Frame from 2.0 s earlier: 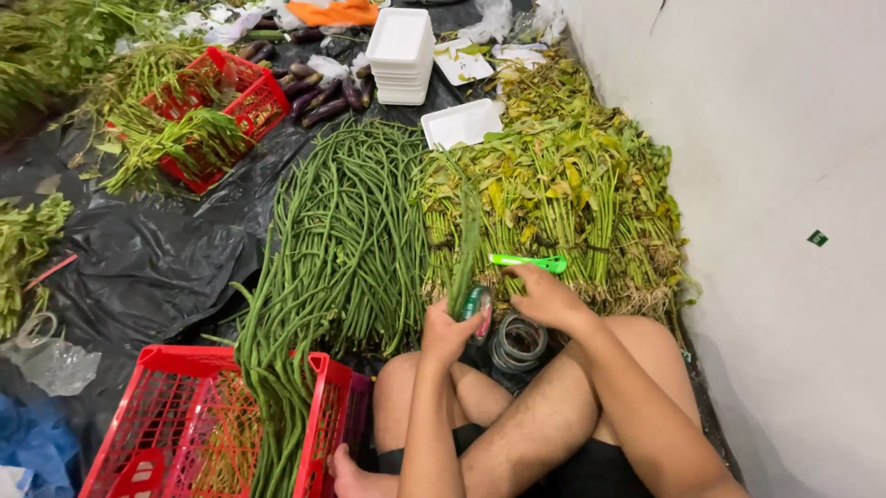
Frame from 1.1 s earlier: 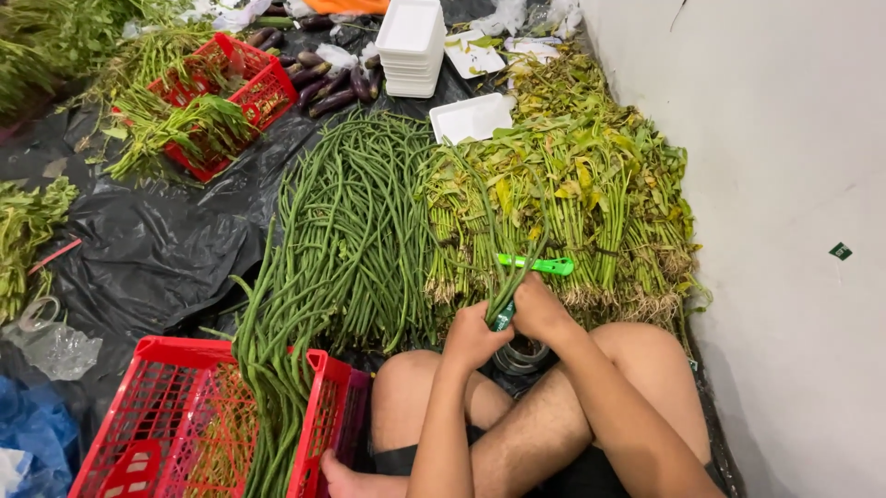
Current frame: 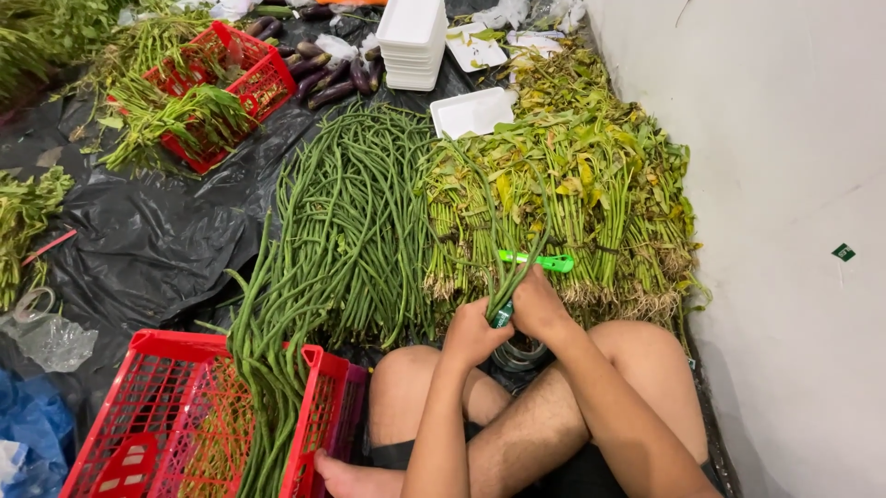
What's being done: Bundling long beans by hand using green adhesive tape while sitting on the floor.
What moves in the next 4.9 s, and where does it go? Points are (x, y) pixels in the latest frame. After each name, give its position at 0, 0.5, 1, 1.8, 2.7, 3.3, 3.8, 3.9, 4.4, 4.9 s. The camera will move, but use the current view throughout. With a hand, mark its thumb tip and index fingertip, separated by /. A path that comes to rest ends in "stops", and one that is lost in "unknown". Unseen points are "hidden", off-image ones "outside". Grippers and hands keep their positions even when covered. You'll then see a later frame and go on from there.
right hand: (514, 309)/(508, 284) (513, 305)/(506, 282) (513, 303)/(508, 279) (513, 309)/(509, 280) (517, 306)/(507, 273) (513, 294)/(512, 285) (515, 287)/(512, 280) (516, 287)/(513, 280) (515, 283)/(511, 283) (519, 296)/(514, 282)

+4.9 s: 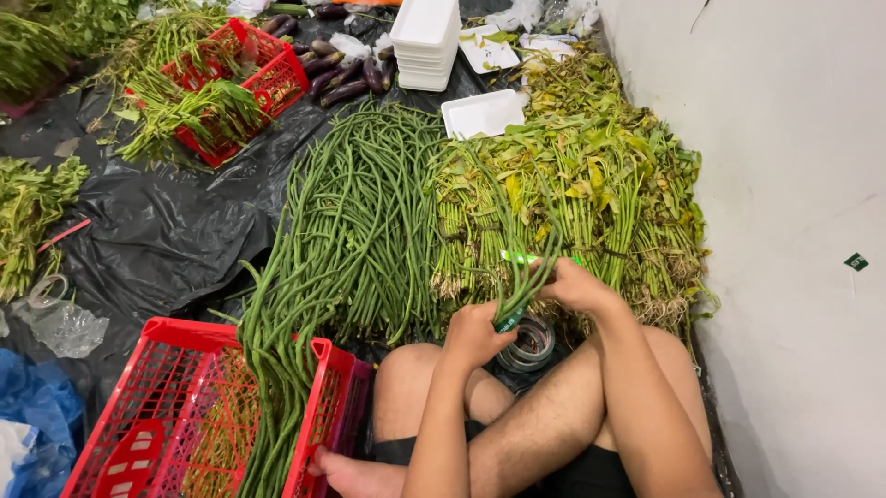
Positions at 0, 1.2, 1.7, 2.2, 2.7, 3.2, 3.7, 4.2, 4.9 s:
right hand: (527, 295)/(522, 281) (527, 277)/(524, 262) (523, 271)/(527, 254) (529, 268)/(531, 255) (526, 265)/(523, 256) (523, 264)/(524, 255) (519, 261)/(518, 258) (516, 262)/(518, 253) (517, 279)/(514, 264)

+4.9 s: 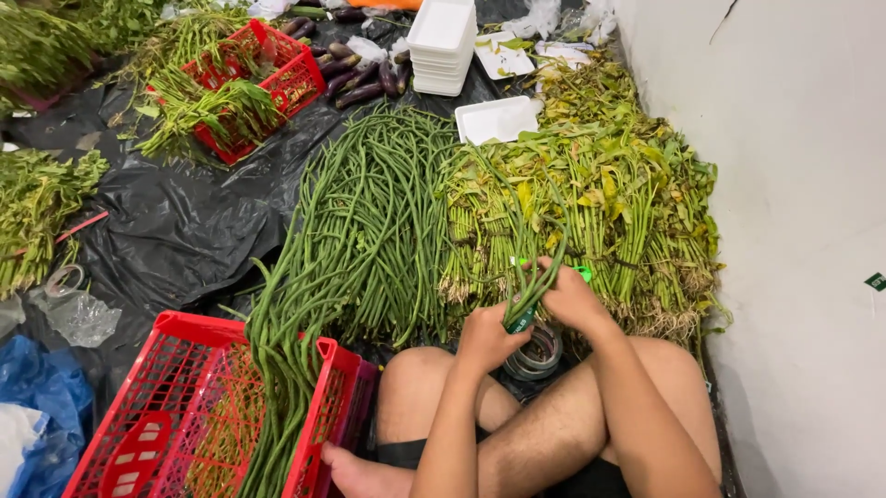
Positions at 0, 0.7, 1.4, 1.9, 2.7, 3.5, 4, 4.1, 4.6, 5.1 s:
small bunch of long beans: (532, 281) (529, 280) (526, 286) (528, 284) (525, 284) (508, 272) (490, 259) (493, 265) (499, 271) (491, 263)
green printed tape roll: (522, 320) (518, 320) (510, 322) (513, 320) (513, 318) (507, 306) (505, 320) (508, 322) (507, 323) (499, 316)
left hand: (531, 326)/(522, 318) (527, 325)/(514, 327) (525, 322)/(512, 324) (523, 321)/(510, 327) (524, 320)/(508, 331) (523, 315)/(507, 311) (508, 303)/(498, 301) (507, 305)/(502, 304) (496, 304)/(495, 314) (490, 298)/(489, 314)
right hand: (530, 287)/(526, 271) (532, 291)/(519, 267) (527, 281)/(523, 280) (532, 291)/(526, 287) (531, 289)/(522, 281) (513, 294)/(516, 282) (510, 293)/(508, 288) (506, 292)/(504, 290) (500, 293)/(499, 292) (499, 294)/(502, 268)

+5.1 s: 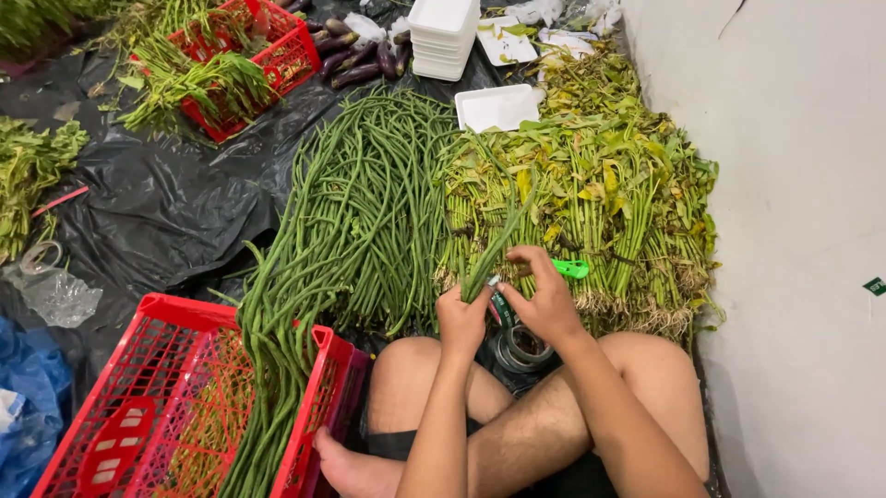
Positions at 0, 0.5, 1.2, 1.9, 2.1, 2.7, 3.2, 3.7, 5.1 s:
small bunch of long beans: (493, 253) (492, 256) (504, 261) (490, 264) (490, 264) (503, 264) (514, 252) (516, 244) (532, 251)
green printed tape roll: (500, 307) (497, 312) (502, 307) (487, 344) (486, 348) (486, 340) (521, 291) (513, 295) (525, 312)
left hand: (491, 289)/(489, 305) (491, 287)/(490, 311) (490, 299)/(483, 307) (454, 306)/(460, 267) (461, 309)/(457, 258) (493, 323)/(458, 255) (470, 287)/(480, 281) (468, 286)/(468, 284) (496, 336)/(515, 316)
right hand: (500, 285)/(505, 258) (493, 302)/(489, 278) (493, 289)/(492, 285) (486, 312)/(482, 312) (490, 311)/(487, 311) (507, 293)/(502, 292) (563, 258)/(557, 255) (552, 261)/(548, 258) (547, 273)/(541, 271)

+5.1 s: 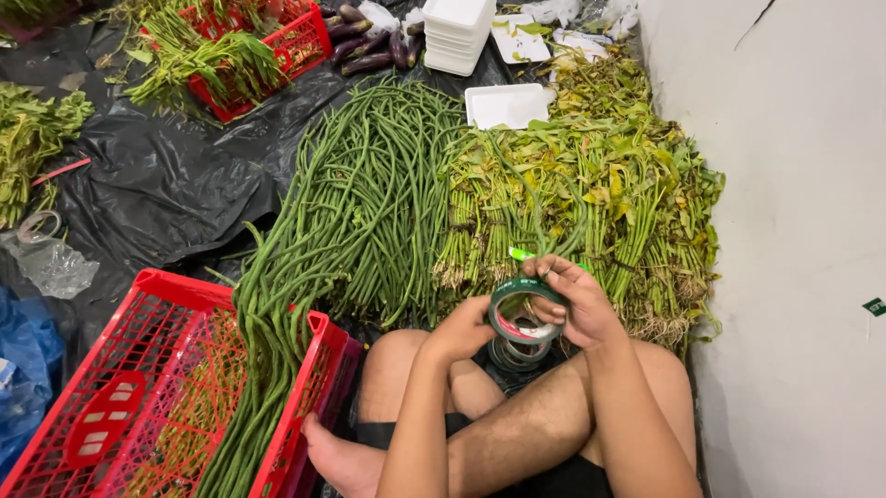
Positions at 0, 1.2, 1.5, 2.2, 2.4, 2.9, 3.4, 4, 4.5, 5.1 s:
small bunch of long beans: (537, 249) (536, 255) (526, 271) (516, 267) (516, 268) (523, 265) (531, 257) stops
green printed tape roll: (526, 310) (530, 330) (522, 334) (500, 333) (498, 337) (505, 338) (499, 333) (500, 333) (504, 337) (507, 338)
left hand: (496, 332)/(516, 313) (506, 322)/(511, 327) (486, 322)/(480, 306) (471, 309)/(464, 311) (466, 305)/(465, 308) (473, 298)/(468, 302) (470, 299)/(465, 300) (471, 307)/(463, 303) (482, 307)/(471, 289) (484, 314)/(488, 296)
right hand: (551, 272)/(545, 269) (535, 281)/(532, 281) (518, 292)/(513, 290) (486, 303)/(483, 298) (487, 300)/(483, 295) (486, 293)/(483, 290) (478, 288)/(477, 290) (481, 285)/(478, 287) (485, 284)/(482, 285) (494, 275)/(497, 278)

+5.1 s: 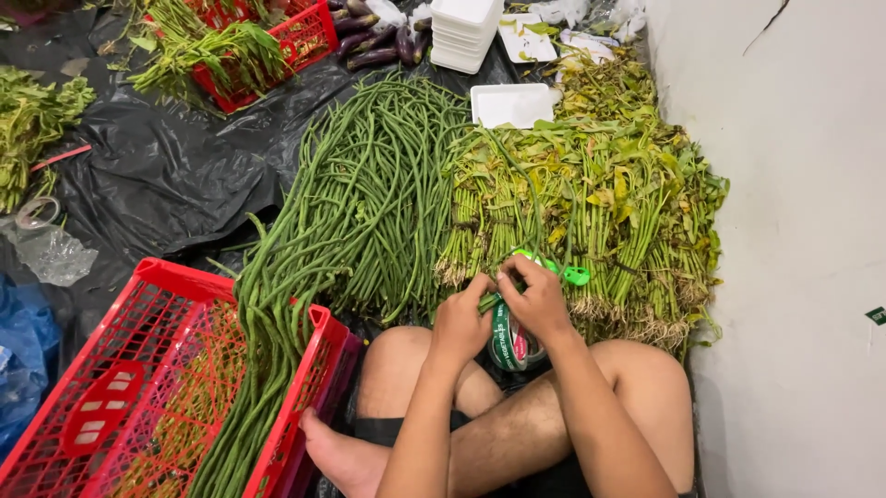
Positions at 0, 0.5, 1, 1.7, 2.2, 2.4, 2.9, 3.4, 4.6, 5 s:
small bunch of long beans: (540, 252) (536, 249) (504, 256) (505, 258) (532, 265) (533, 270) (537, 271) (536, 265) (509, 269) (520, 269)
green printed tape roll: (509, 336) (496, 325) (470, 301) (492, 313) (508, 341) (504, 351) (505, 353) (505, 346) (478, 313) (474, 311)
left hand: (486, 312)/(492, 293) (477, 299)/(480, 291) (447, 288)/(446, 283) (461, 295)/(464, 283) (487, 311)/(492, 301) (492, 321)/(497, 305) (495, 327)/(501, 309) (498, 305)/(497, 296) (458, 274)/(459, 277) (465, 280)/(468, 283)
right hand: (498, 272)/(500, 276) (500, 271)/(508, 281) (481, 321)/(482, 323) (509, 308)/(506, 258) (518, 310)/(491, 277) (518, 325)/(495, 291) (504, 317)/(492, 300) (508, 309)/(501, 293) (492, 327)/(483, 334) (490, 329)/(485, 319)

